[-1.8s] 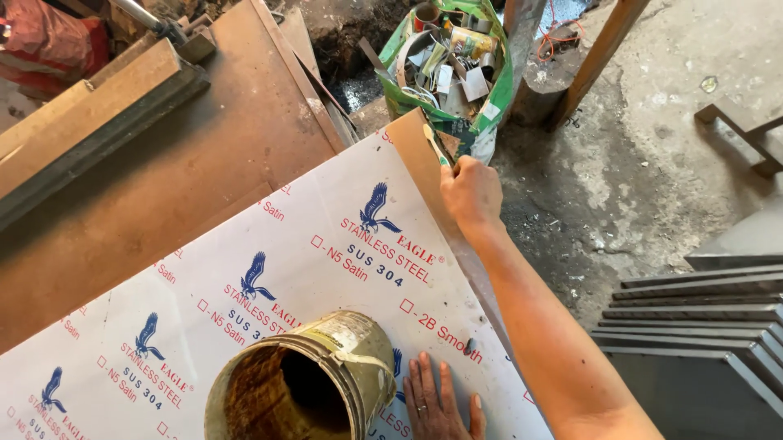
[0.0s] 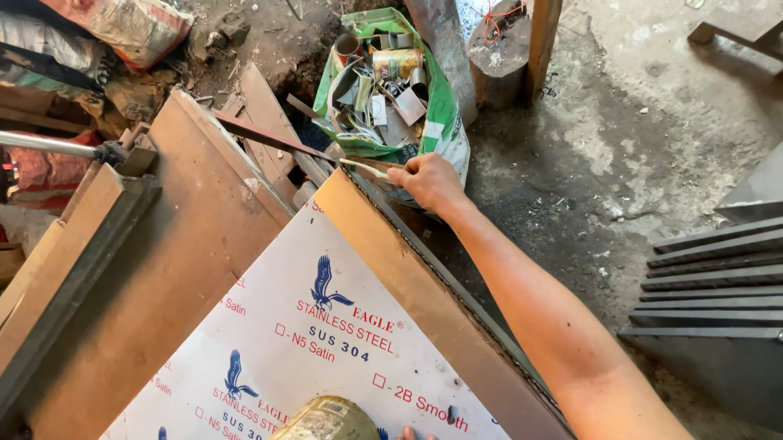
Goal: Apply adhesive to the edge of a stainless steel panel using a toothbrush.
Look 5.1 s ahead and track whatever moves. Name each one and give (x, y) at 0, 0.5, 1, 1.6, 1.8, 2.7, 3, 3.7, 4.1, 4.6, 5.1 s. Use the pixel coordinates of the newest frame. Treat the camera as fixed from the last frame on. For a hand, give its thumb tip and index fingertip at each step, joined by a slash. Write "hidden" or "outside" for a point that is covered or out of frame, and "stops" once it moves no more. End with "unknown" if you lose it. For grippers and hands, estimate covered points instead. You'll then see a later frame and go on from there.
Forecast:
white and green toothbrush: (377, 174) (375, 175) (388, 195) (372, 180) (376, 204) (352, 197) (373, 213) (388, 229) (394, 231) (441, 233) (401, 195)
right hand: (391, 175)/(405, 186) (386, 175)/(401, 183) (404, 196)/(423, 198) (393, 194)/(407, 200) (390, 221)/(397, 230) (354, 216)/(353, 223) (372, 229)/(373, 235) (392, 246)/(394, 256) (398, 250)/(398, 259) (464, 239)/(477, 243) (418, 198)/(435, 200)

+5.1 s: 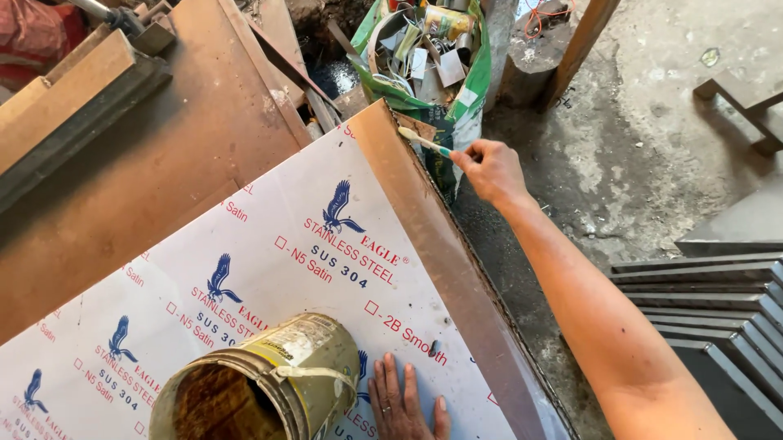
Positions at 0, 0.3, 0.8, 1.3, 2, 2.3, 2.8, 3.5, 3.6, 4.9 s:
white and green toothbrush: (434, 147) (436, 157) (488, 225) (481, 213) (483, 221) (469, 197) (505, 254) (577, 368) (584, 380) outside
left hand: (438, 396)/(405, 365) (439, 395)/(405, 364) (441, 394)/(407, 362) (442, 396)/(408, 364) (443, 396)/(409, 364) (443, 397)/(410, 365) (442, 396)/(410, 365) (441, 387)/(408, 359) (441, 385)/(408, 358) (430, 367)/(399, 338)
right hand: (451, 153)/(464, 160) (456, 162)/(469, 168) (507, 233)/(518, 237) (498, 222)/(510, 226) (502, 227)/(519, 229) (491, 207)/(509, 209) (524, 263)/(541, 264) (599, 389)/(620, 388) (607, 401)/(626, 401) outside

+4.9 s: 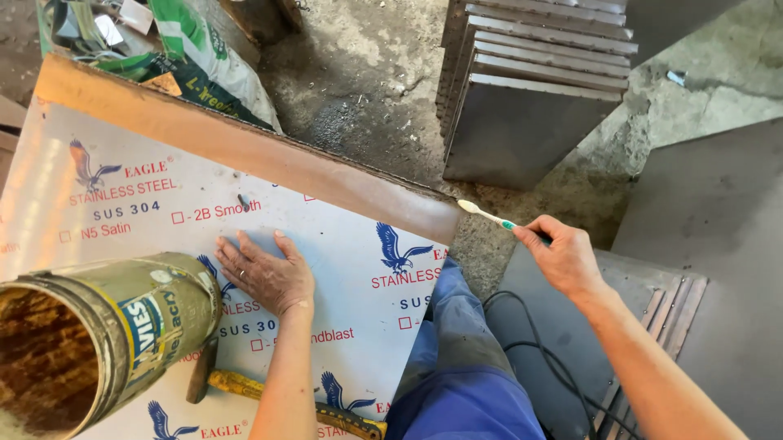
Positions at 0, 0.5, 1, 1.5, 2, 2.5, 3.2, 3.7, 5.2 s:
white and green toothbrush: (497, 220) (486, 218) (474, 226) (462, 224) (453, 240) (447, 234) stops
left hand: (278, 234)/(236, 233) (274, 236)/(233, 235) (270, 238)/(229, 235) (264, 236)/(226, 235) (262, 236)/(222, 236) stops
right hand: (516, 231)/(523, 232) (503, 229)/(517, 234) (483, 246)/(478, 263) (471, 246)/(463, 265) (459, 264)/(449, 279) (455, 249)/(445, 250) (459, 244)/(451, 244) stops

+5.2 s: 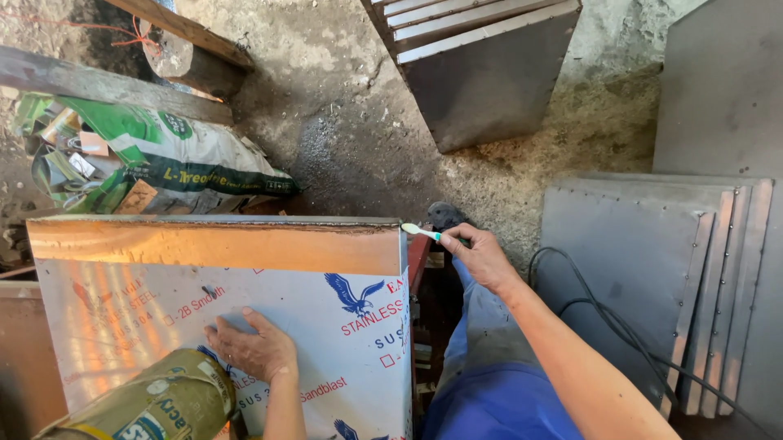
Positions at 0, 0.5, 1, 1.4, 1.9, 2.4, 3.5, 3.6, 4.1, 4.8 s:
white and green toothbrush: (431, 233) (438, 230) (410, 231) (393, 233) (394, 236) (403, 236) (396, 239) (389, 239) (358, 239) (327, 231)
left hand: (246, 307)/(216, 318) (251, 310)/(220, 321) (257, 307)/(226, 316) (260, 306)/(228, 315) (262, 306)/(228, 315) stops
right hand: (443, 238)/(440, 238) (451, 237)/(450, 234) (433, 237)/(444, 232) (417, 240)/(429, 235) (411, 239)/(428, 237) (412, 241)/(430, 237) (420, 246)/(431, 239) (409, 246)/(420, 239) (373, 246)/(386, 241) (343, 238)/(357, 233)

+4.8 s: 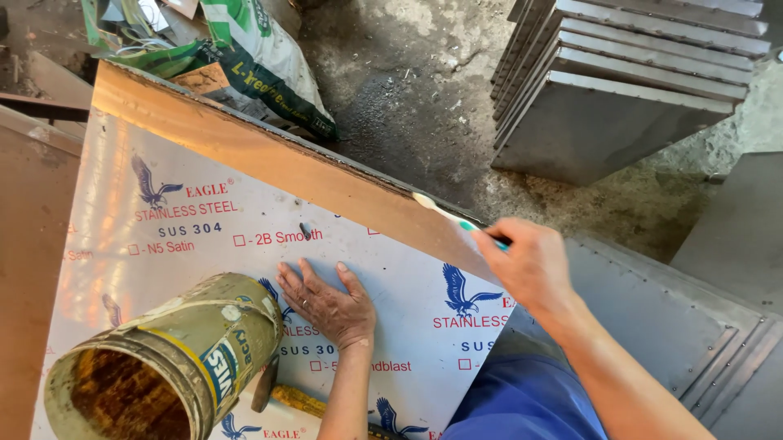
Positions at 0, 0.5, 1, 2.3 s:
white and green toothbrush: (458, 221) (427, 206) (405, 195) (347, 173)
right hand: (477, 237)/(488, 236) (449, 221)/(462, 223) (426, 211)/(440, 213) (365, 184)/(382, 190)

